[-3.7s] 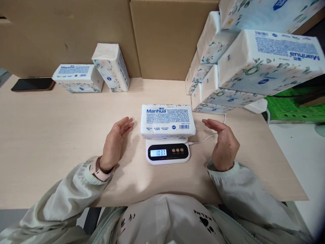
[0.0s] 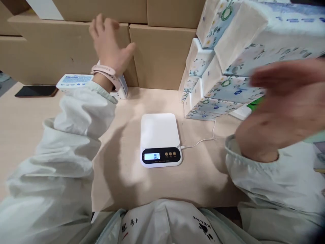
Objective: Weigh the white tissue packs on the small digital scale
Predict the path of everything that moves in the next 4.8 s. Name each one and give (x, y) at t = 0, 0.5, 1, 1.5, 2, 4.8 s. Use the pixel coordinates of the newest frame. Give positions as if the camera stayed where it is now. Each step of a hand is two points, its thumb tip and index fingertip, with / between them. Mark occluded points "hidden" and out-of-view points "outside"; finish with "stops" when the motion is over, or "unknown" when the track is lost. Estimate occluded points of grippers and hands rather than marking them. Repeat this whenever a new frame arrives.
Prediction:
white Manhua tissue pack: (121, 87) (140, 104) (157, 120) (71, 112) stops
white Manhua tissue pack: (75, 83) (75, 83) (75, 83) (75, 83) (75, 83) (120, 97)
right hand: (252, 71)/(207, 74) (141, 88)/(140, 96) (181, 111)/(164, 107) (198, 126)/(192, 113) (200, 134)/(192, 121) unknown

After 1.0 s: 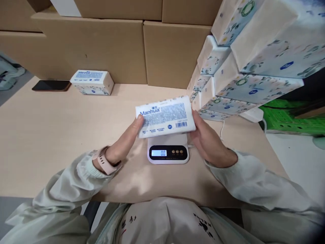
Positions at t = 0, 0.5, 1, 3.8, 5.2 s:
white Manhua tissue pack: (165, 117) (82, 106) stops
white Manhua tissue pack: (92, 82) (92, 82) (92, 82) (130, 91) (168, 119)
left hand: (145, 113)/(158, 117) (131, 119)/(141, 113) (122, 124)/(133, 122) (102, 95)/(116, 87) (119, 129)/(128, 123)
right hand: (194, 108)/(174, 104) (208, 125)/(201, 112) (210, 133)/(201, 120) unknown

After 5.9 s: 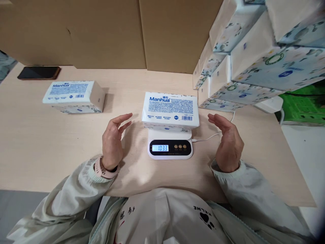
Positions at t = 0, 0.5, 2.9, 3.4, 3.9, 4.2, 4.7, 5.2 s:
white Manhua tissue pack: (300, 22) (300, 22) (300, 22) (300, 22) hidden (177, 111) (175, 113) (175, 113)
white Manhua tissue pack: (74, 96) (74, 96) hidden (89, 73) stops
white Manhua tissue pack: (170, 111) (170, 111) hidden (65, 44) stops
right hand: (228, 130)/(215, 116) (226, 130)/(214, 116) (170, 125)/(159, 92) unknown

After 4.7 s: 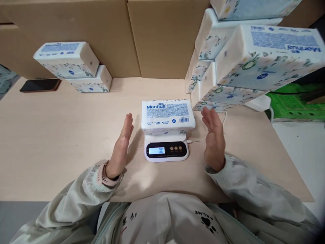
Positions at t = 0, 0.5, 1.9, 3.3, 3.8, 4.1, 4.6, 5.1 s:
white Manhua tissue pack: (168, 117) (168, 117) (168, 117) (117, 83) (113, 81) stops
white Manhua tissue pack: (267, 60) (267, 60) (267, 60) (267, 60) (267, 60) (268, 55) (166, 116) (166, 115)
left hand: (123, 137)/(129, 115) (120, 136)/(129, 116) (124, 136)/(131, 117) (126, 90)/(121, 78) (182, 58)/(184, 53) unknown
right hand: (205, 135)/(212, 111) (213, 135)/(216, 111) (206, 136)/(201, 116) (127, 87)/(123, 83) unknown

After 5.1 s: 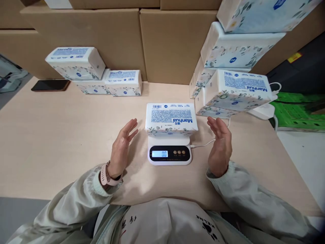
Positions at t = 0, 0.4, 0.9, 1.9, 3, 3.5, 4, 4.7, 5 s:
white Manhua tissue pack: (171, 119) (171, 119) (171, 119) (171, 119) (115, 59) (113, 65) stops
white Manhua tissue pack: (240, 90) (240, 90) (240, 90) (240, 90) (240, 90) (240, 90) (237, 90) (171, 119) (171, 119)
left hand: (122, 136)/(133, 121) (121, 133)/(134, 130) (122, 134)/(135, 133) (124, 136)/(138, 133) (119, 72)/(84, 48) (147, 75)/(130, 49) unknown
right hand: (218, 138)/(217, 119) (224, 138)/(212, 131) (224, 137)/(213, 132) (223, 138)/(207, 133) (130, 65)/(136, 59) (158, 96)/(148, 84) (258, 99)/(249, 76) (208, 135)/(204, 116) (237, 132)/(227, 117)

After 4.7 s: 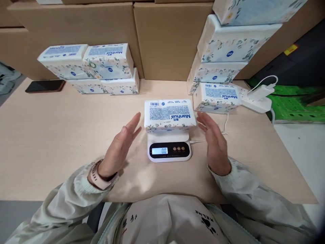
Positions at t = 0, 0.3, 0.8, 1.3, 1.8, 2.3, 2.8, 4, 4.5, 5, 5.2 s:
white Manhua tissue pack: (170, 116) (170, 116) (170, 116) (170, 116) (170, 116) (170, 116) (170, 116) (87, 35) stops
white Manhua tissue pack: (217, 97) (217, 97) (217, 97) (217, 97) (217, 97) (217, 97) (217, 97) (217, 97) (217, 97) (216, 94) (195, 101)
left hand: (123, 126)/(142, 115) (115, 131)/(128, 118) (114, 130)/(128, 122) (116, 131)/(130, 124) (117, 132)/(132, 125) (117, 132)/(132, 125) (119, 132)/(132, 124) (69, 25)/(52, 9) (160, 50)/(159, 55) (198, 72)/(205, 79) (178, 91)/(187, 101)
right hand: (207, 130)/(203, 112) (235, 127)/(225, 112) (231, 128)/(218, 114) (229, 128)/(216, 116) (224, 129)/(209, 119) (223, 129)/(206, 123) (222, 128)/(204, 125) unknown

